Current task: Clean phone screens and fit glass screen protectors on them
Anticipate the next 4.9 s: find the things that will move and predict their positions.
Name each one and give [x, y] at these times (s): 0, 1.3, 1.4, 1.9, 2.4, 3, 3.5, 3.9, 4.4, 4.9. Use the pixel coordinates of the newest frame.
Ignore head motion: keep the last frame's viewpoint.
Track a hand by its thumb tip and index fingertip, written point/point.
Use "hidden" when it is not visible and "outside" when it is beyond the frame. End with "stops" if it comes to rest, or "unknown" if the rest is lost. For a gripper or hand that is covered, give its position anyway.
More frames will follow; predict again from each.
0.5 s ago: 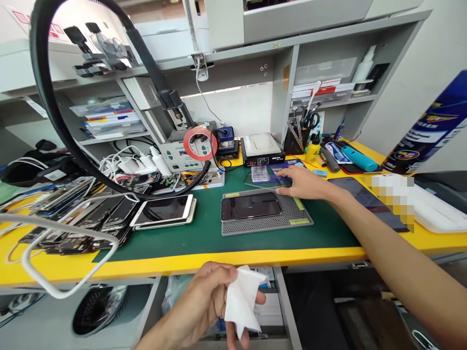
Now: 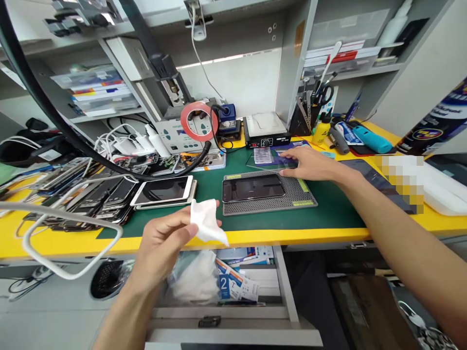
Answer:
white cleaning cloth: [207, 222] [198, 156] [207, 163] [211, 179] [218, 170] [228, 148] [230, 152] [229, 156] [224, 158] [225, 167]
grey workbench drawer: [223, 301] [214, 270] hidden hidden hidden hidden hidden hidden hidden [205, 258]
left hand: [195, 223]/[205, 222] [205, 156]/[205, 165] [214, 162]/[213, 170] [231, 176]/[223, 182] [225, 170]/[224, 176] [227, 149]/[226, 158] [240, 154]/[238, 159] [240, 161]/[238, 161] [236, 161]/[236, 160] [237, 173]/[238, 177]
right hand: [280, 171]/[279, 155] [240, 325]/[230, 305] unknown

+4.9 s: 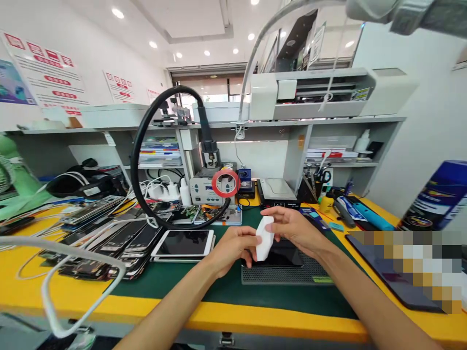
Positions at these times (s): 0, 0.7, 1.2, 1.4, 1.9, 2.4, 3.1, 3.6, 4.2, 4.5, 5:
white cleaning cloth: [264, 238] [254, 235] [259, 235] [258, 239] [265, 236] [347, 208] [344, 214] stops
white cleaning cloth: hidden hidden hidden hidden hidden hidden hidden hidden [159, 248] [162, 244] [144, 273]
stack of white phones: [183, 244] [183, 244] [183, 244] [183, 244] [183, 244] [183, 244] [183, 244] [182, 245] [194, 246] stops
left hand: [265, 240]/[263, 243] [259, 224]/[255, 231] [258, 225]/[258, 224] [255, 229]/[257, 231] [257, 234]/[257, 234] [259, 235]/[261, 240] [213, 283]/[220, 279] [164, 283]/[167, 282] [153, 266]/[152, 256] [153, 259]/[155, 260] [141, 259]/[141, 268]
right hand: [265, 227]/[261, 214] [263, 234]/[255, 226] [263, 229]/[264, 224] [273, 229]/[262, 225] [270, 234]/[273, 237] [346, 201]/[350, 202] [253, 238]/[251, 223] [190, 275]/[194, 223] [209, 272]/[206, 235] [211, 271]/[210, 240] [209, 273]/[210, 242]

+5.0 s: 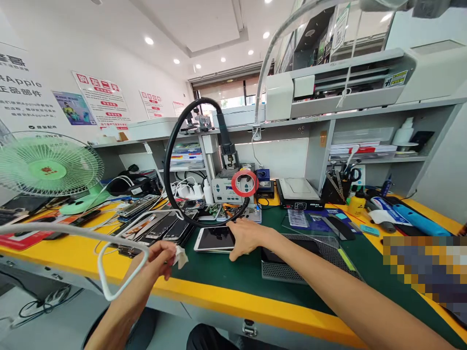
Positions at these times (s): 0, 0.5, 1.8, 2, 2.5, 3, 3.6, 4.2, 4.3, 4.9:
white cleaning cloth: [180, 257] [213, 254] [290, 240] [290, 243] [291, 247] [296, 253] [288, 254] [286, 255] [273, 254] [300, 250]
stack of white phones: [218, 238] [209, 234] [205, 239] stops
left hand: [177, 245]/[177, 253] [203, 243]/[203, 242] [290, 234]/[280, 239] [286, 232]/[276, 243] [283, 230]/[281, 238] [283, 259]/[286, 269] [264, 237]/[270, 237] [266, 243]/[270, 238] [266, 255]/[272, 235] [265, 260]/[271, 230]
right hand: [232, 264]/[231, 237] [224, 254]/[221, 227] [295, 230]/[312, 248] [298, 233]/[314, 249] [298, 235]/[300, 239] [306, 249]/[314, 259] [299, 271]/[290, 257] [272, 269]/[284, 244] [263, 267]/[272, 242] [292, 262]/[297, 239]

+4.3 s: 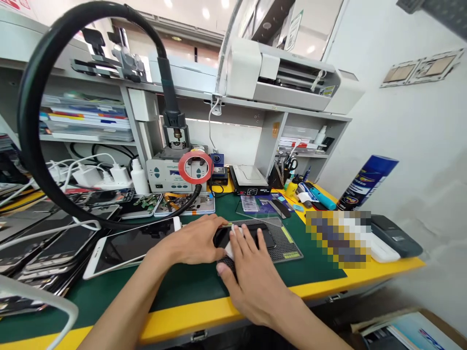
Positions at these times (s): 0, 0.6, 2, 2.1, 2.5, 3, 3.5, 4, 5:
white cleaning cloth: [231, 247] [256, 237] [221, 264] [217, 255] [219, 267] [220, 266] [221, 264] [219, 261] [216, 267]
left hand: [223, 250]/[229, 225] [223, 256]/[227, 220] [209, 232]/[222, 215] stops
right hand: [221, 266]/[229, 233] [250, 250]/[252, 226] [217, 283]/[210, 256] [215, 267]/[209, 244] [218, 273]/[208, 252] [222, 265]/[210, 248] [224, 262]/[210, 248] [224, 256]/[209, 243] [219, 268]/[206, 250]

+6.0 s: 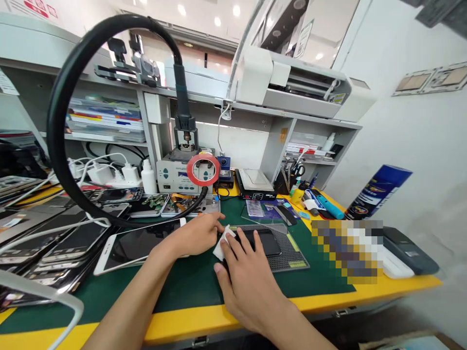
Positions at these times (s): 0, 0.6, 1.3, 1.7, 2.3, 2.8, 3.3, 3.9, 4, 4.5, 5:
white cleaning cloth: [222, 245] [228, 247] [264, 232] [256, 247] [266, 249] [265, 247] [264, 240] [263, 238] [267, 249] [269, 240] [269, 241]
left hand: [219, 230]/[227, 219] [218, 229]/[227, 219] [237, 250]/[232, 222] [235, 260]/[233, 226] stops
right hand: [218, 267]/[218, 242] [222, 264]/[220, 247] [267, 239]/[263, 231] [255, 264]/[252, 245] [270, 256]/[263, 249] [274, 248]/[265, 245] [274, 244]/[263, 240] [273, 244]/[263, 237] [277, 254]/[266, 246] [279, 244]/[270, 239] [279, 239]/[269, 237]

